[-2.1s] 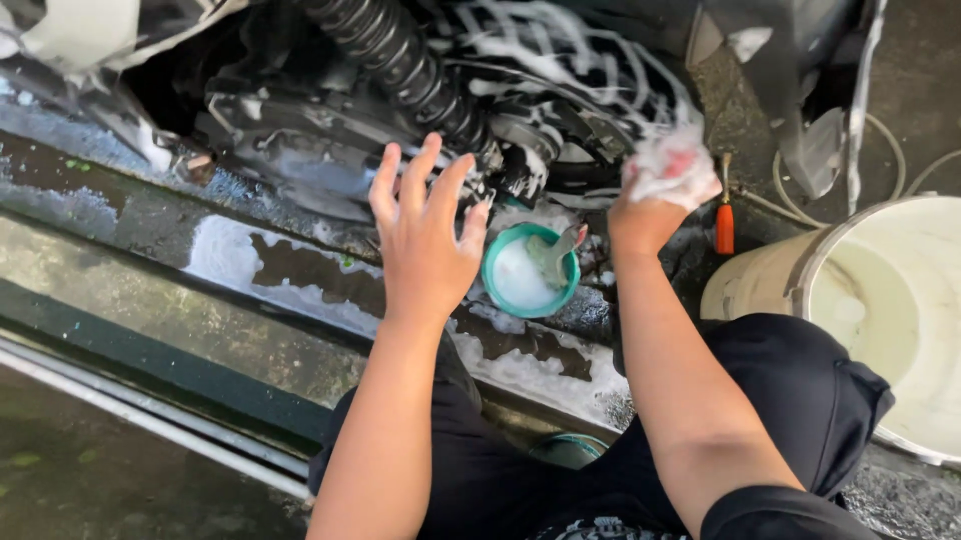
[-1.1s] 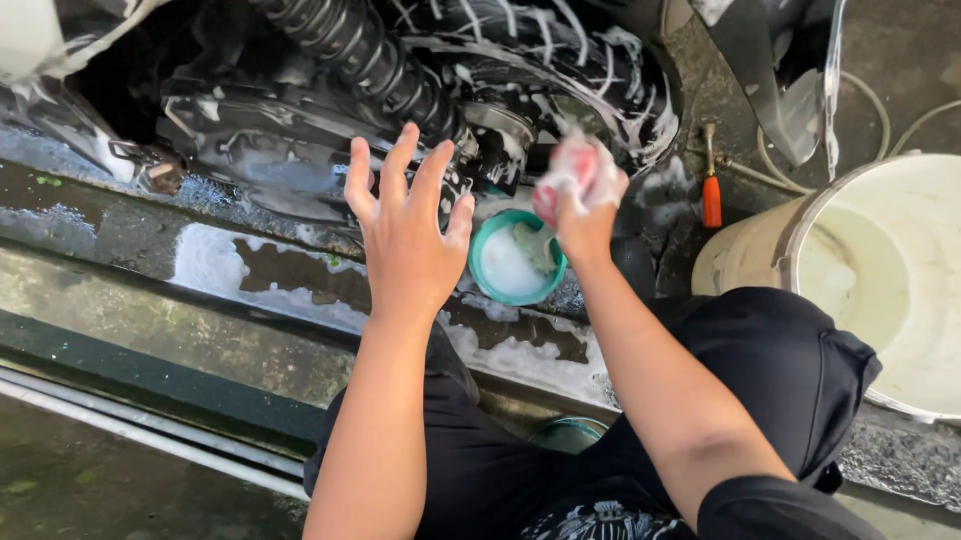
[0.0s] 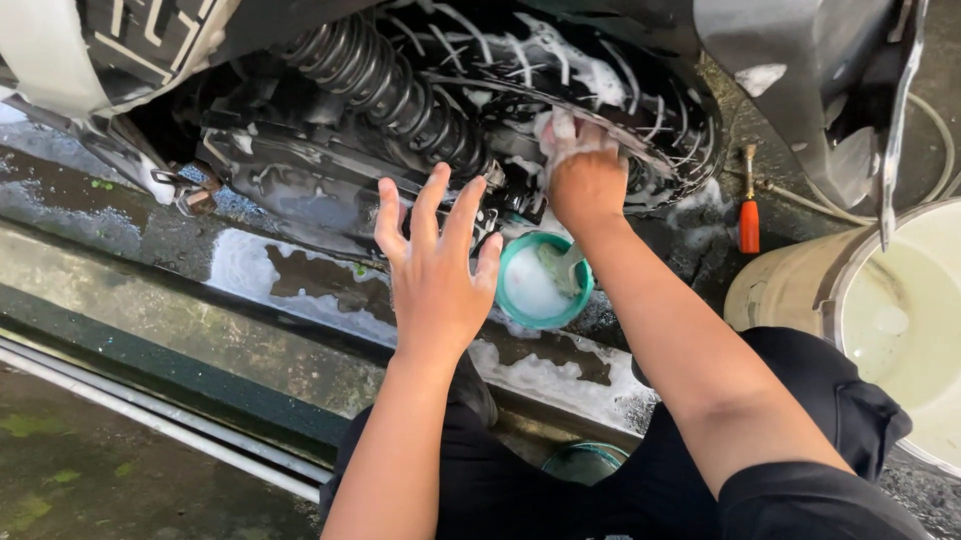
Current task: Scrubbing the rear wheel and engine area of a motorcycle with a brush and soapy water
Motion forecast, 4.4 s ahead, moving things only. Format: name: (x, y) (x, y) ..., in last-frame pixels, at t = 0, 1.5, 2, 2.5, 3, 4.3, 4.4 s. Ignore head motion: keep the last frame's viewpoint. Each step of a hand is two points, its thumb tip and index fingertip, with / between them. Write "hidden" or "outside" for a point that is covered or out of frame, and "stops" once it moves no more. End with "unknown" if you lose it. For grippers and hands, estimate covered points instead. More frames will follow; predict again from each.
pink soapy sponge: (562, 135) (588, 205) (562, 284) (541, 284) (516, 295) (515, 303) (516, 304)
flat paintbrush: (563, 266) (563, 266) (561, 266) (559, 266) (557, 266) (550, 288) (550, 287)
left hand: (494, 237)/(482, 185) (487, 224)/(484, 202) (562, 286)/(540, 258) (534, 278)/(505, 272) (525, 278)/(488, 279) (516, 290)/(492, 280) (519, 291)/(493, 280)
right hand: (553, 154)/(565, 110) (597, 199)/(616, 186) (597, 263)/(581, 251) (548, 292)/(558, 253) (559, 267)/(563, 257) (571, 259)/(576, 259) (577, 257)/(581, 259)

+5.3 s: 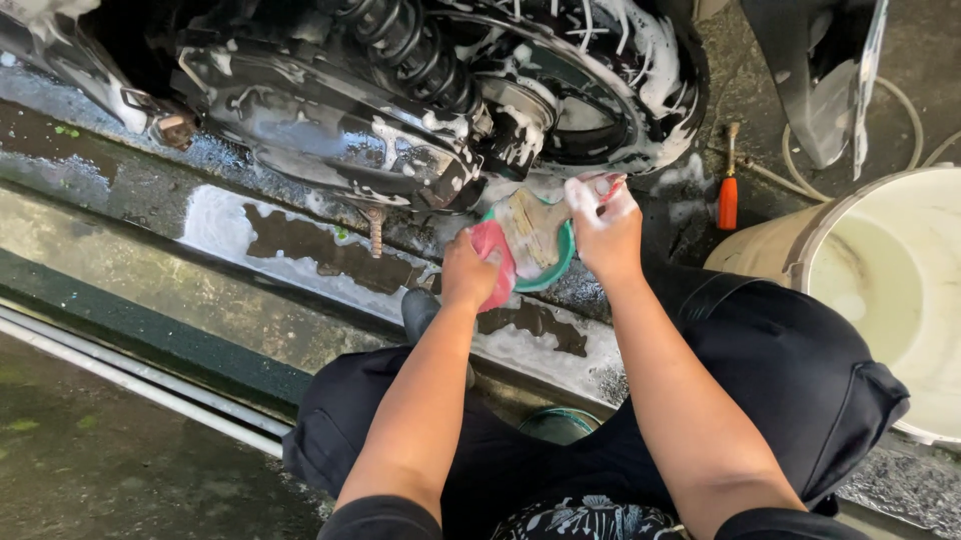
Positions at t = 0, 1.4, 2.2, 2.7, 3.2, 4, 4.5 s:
pink soapy sponge: (493, 262) (262, 153) (304, 182) (173, 155) (181, 126) (286, 184) (249, 167)
flat paintbrush: (539, 224) hidden (396, 257) stops
left hand: (500, 254)/(475, 240) (187, 175)/(215, 168) (211, 157)/(187, 137) (100, 195)/(157, 168) (193, 148)/(172, 124) (246, 152)/(230, 111) (256, 167)/(234, 121)
right hand: (572, 186)/(578, 194) (279, 183)/(240, 129) (302, 195)/(294, 174) (179, 193)/(193, 183) (185, 143)/(183, 126) (280, 204)/(269, 172) (258, 195)/(240, 160)

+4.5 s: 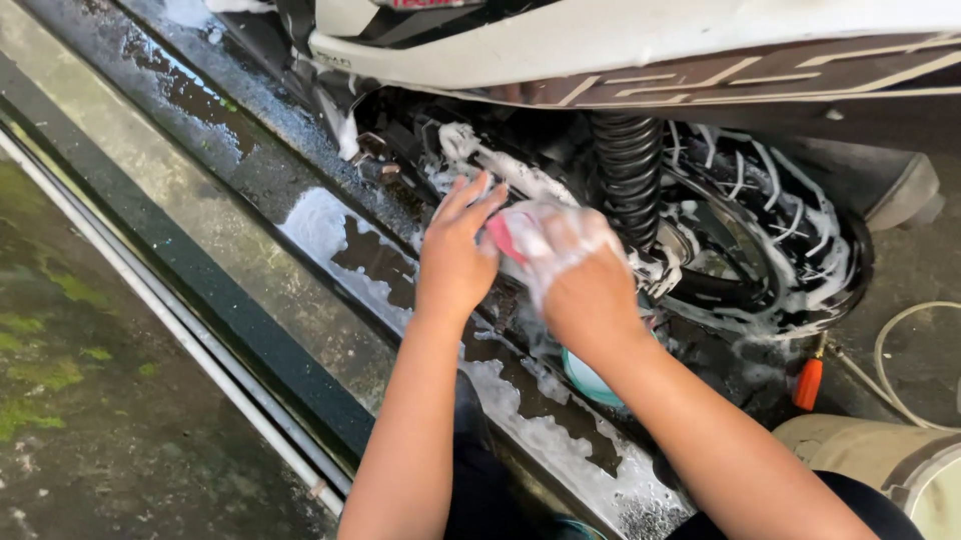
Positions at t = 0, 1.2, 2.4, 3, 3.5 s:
pink soapy sponge: (521, 237) (506, 269) (609, 271) (529, 162) (615, 271)
left hand: (498, 226)/(505, 189) (480, 232)/(488, 183) (553, 224)/(524, 193) (526, 242)/(513, 187) (581, 212)/(584, 180)
right hand: (518, 261)/(516, 229) (499, 292)/(484, 274) (590, 280)/(605, 237) (526, 179)/(529, 142) (612, 276)/(626, 243)

